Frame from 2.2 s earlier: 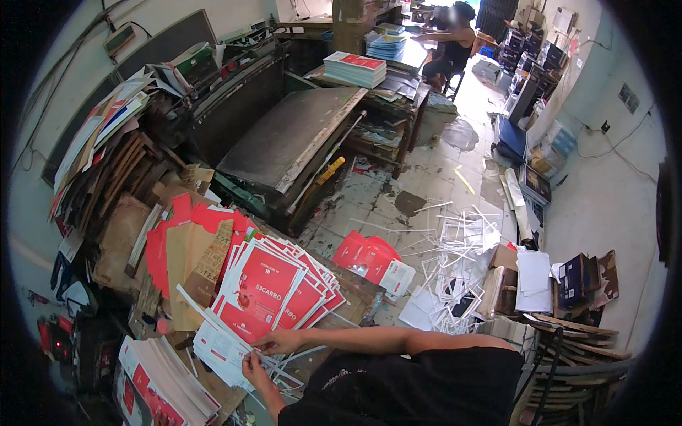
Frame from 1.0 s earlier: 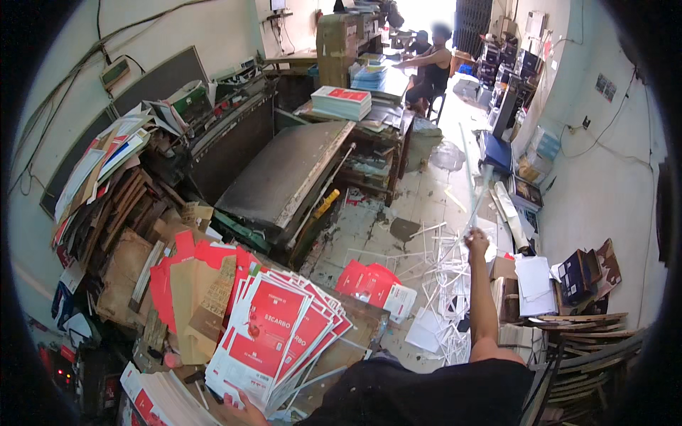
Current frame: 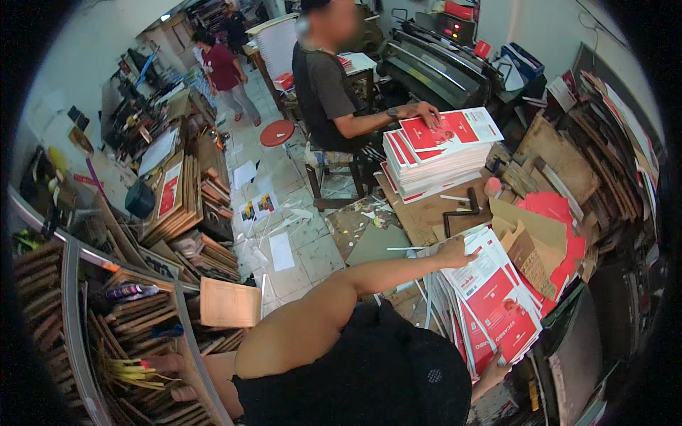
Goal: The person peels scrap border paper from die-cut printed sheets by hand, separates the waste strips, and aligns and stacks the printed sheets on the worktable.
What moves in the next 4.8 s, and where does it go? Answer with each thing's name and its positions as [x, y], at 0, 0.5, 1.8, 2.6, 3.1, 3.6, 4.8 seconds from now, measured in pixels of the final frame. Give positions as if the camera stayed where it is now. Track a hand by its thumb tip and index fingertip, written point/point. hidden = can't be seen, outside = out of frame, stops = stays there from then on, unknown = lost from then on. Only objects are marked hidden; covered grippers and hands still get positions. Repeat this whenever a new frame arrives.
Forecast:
batch of red and white printed sheets: [491, 297] [488, 296] [488, 286] [477, 294] [524, 269] [513, 280] [512, 248]
left hand: [476, 257]/[460, 239] [473, 253]/[458, 235] [460, 317]/[462, 324] [459, 316]/[456, 323] [480, 294]/[488, 261] [476, 265]/[472, 233] [478, 210]/[482, 216]
right hand: [502, 348]/[511, 360] [516, 356]/[516, 359] [499, 285]/[514, 282] [480, 294]/[495, 305] [520, 283]/[533, 299] [509, 303]/[520, 307] [556, 313]/[548, 314]

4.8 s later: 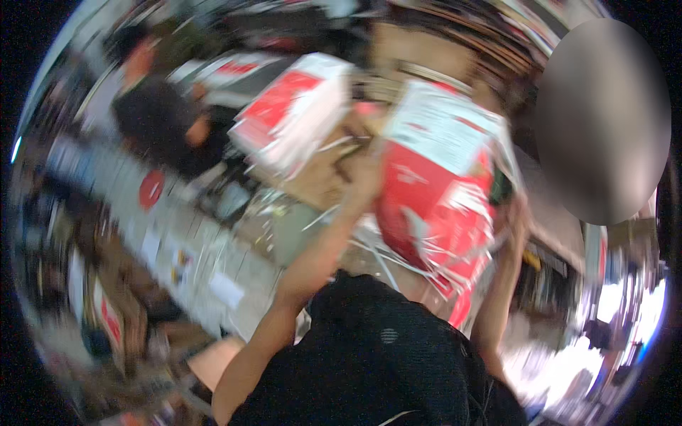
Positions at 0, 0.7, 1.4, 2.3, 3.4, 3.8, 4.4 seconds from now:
batch of red and white printed sheets: [435, 173] [462, 201] [494, 192] [519, 225] [572, 297] [511, 333] [472, 319]
bunch of white scrap border frames: hidden hidden hidden [486, 230] [423, 138] [412, 153] [435, 182]
left hand: [378, 149]/[386, 151] [471, 158]/[474, 164] [483, 190]/[478, 174] [503, 164]/[511, 167] [383, 63]/[395, 63] [363, 46]/[377, 51] [419, 73]/[444, 82]
right hand: [513, 201]/[505, 205] [527, 215]/[526, 211] [545, 234]/[540, 227] [549, 239]/[552, 258] [583, 336]/[589, 317] [506, 364]/[511, 354] [463, 339]/[460, 330]

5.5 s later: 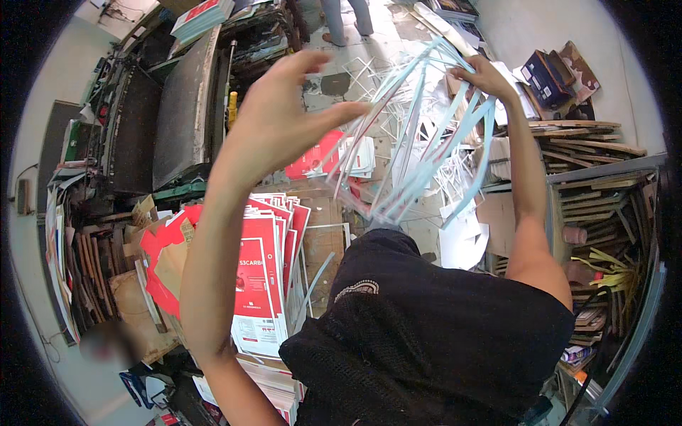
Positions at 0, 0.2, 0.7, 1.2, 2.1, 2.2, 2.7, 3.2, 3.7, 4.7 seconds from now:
bunch of white scrap border frames: [416, 133] [439, 155] hidden hidden hidden hidden hidden hidden hidden hidden
batch of red and white printed sheets: [255, 279] [255, 279] [255, 279] [257, 288] [259, 287] [260, 287] [267, 292] [234, 294] [233, 292] [171, 325]
left hand: [356, 109]/[325, 61] [245, 191]/[232, 171] [256, 359]/[254, 355] [252, 341]/[250, 352] [243, 278]/[232, 287] [246, 276]/[235, 288] [248, 288]/[241, 292] [222, 295]/[214, 307] [220, 294]/[209, 298] [194, 351]/[187, 346]
right hand: [452, 73]/[455, 73] [479, 134]/[500, 133] [361, 176]/[363, 173] [245, 233]/[237, 216] [294, 292]/[300, 292] [293, 291]/[298, 293] [290, 291]/[293, 296] [267, 285]/[265, 285] [257, 252]/[253, 266] [221, 278]/[206, 253]

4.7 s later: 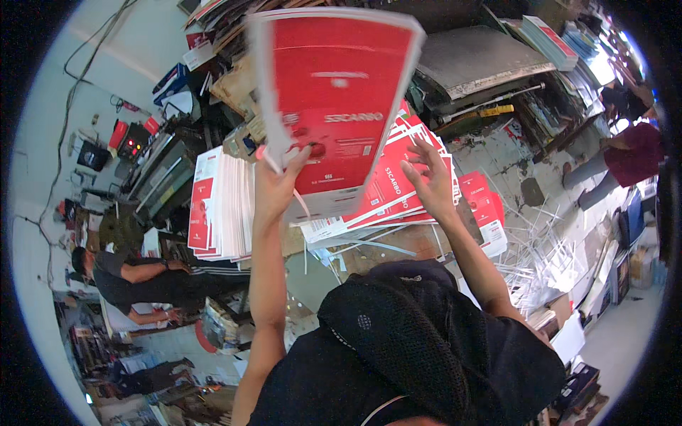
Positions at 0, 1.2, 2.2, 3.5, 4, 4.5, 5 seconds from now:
batch of red and white printed sheets: [328, 117] [295, 165] [289, 193] [269, 143] [290, 119] [344, 171] [397, 171]
bunch of white scrap border strips: hidden hidden [343, 84] [321, 83] [300, 98] [277, 116] [263, 169]
left hand: [307, 152]/[303, 140] [272, 192]/[284, 168] [258, 198]/[274, 179] [243, 175]/[251, 159] [279, 170]/[296, 157] [268, 173]/[286, 157] [266, 184]/[281, 185]
right hand: [404, 166]/[417, 142] [342, 170]/[334, 175] [388, 100]/[389, 107] [334, 155]/[343, 124] [365, 116]/[375, 129] [389, 121]/[422, 108] [415, 131]/[459, 106]

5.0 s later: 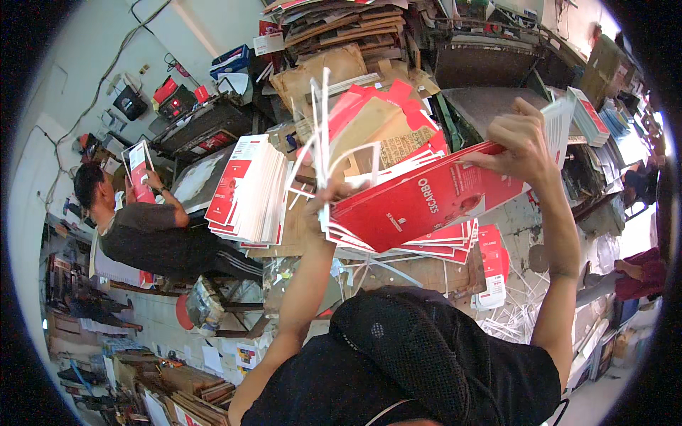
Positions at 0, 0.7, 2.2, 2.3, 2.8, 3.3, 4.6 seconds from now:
batch of red and white printed sheets: [442, 194] [553, 164] [534, 156] [529, 159] [522, 178] [530, 199] [493, 157]
bunch of white scrap border strips: [325, 160] [250, 215] [435, 106] [441, 105] [456, 103] [376, 85] [412, 104]
left hand: [323, 174]/[336, 179] [200, 193]/[207, 189] [478, 141]/[461, 132] [482, 144]/[469, 146] [478, 139]/[477, 146] [388, 80]/[395, 87] [419, 131]/[413, 145]
right hand: [468, 163]/[507, 151] [570, 161]/[558, 149] [545, 150]/[526, 147] [546, 152]/[524, 152] [511, 176]/[499, 178] [519, 205]/[511, 206] [536, 185]/[522, 195]

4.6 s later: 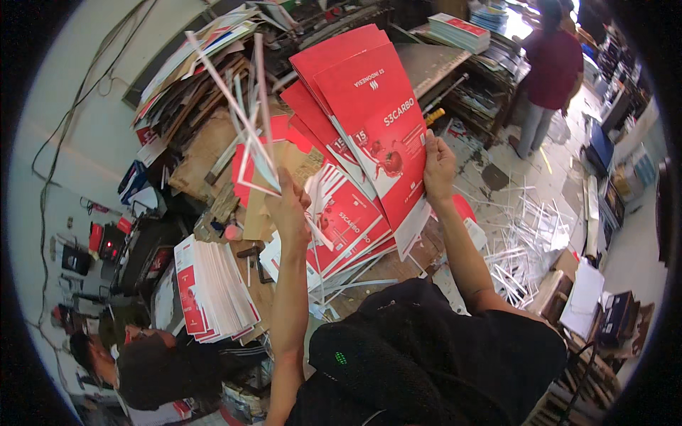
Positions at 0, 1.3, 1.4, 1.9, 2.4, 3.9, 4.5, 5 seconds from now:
batch of red and white printed sheets: [373, 138] [453, 371] [461, 370] [501, 229] [410, 191] [318, 237] [332, 238] [338, 230]
bunch of white scrap border strips: [266, 149] [598, 190] [594, 226] hidden hidden hidden hidden hidden
left hand: [285, 169]/[291, 183] [575, 284]/[586, 269] [547, 295]/[557, 283] [483, 230]/[476, 224] [380, 194]/[385, 193] [267, 267]/[259, 262] [294, 268]/[282, 250] [319, 253]/[312, 244]
right hand: [429, 135]/[422, 152] [447, 398]/[434, 403] [454, 395]/[441, 401] [519, 271]/[513, 275] [449, 234]/[439, 234] [361, 217]/[364, 206] [367, 220]/[372, 213] [371, 226]/[372, 214]

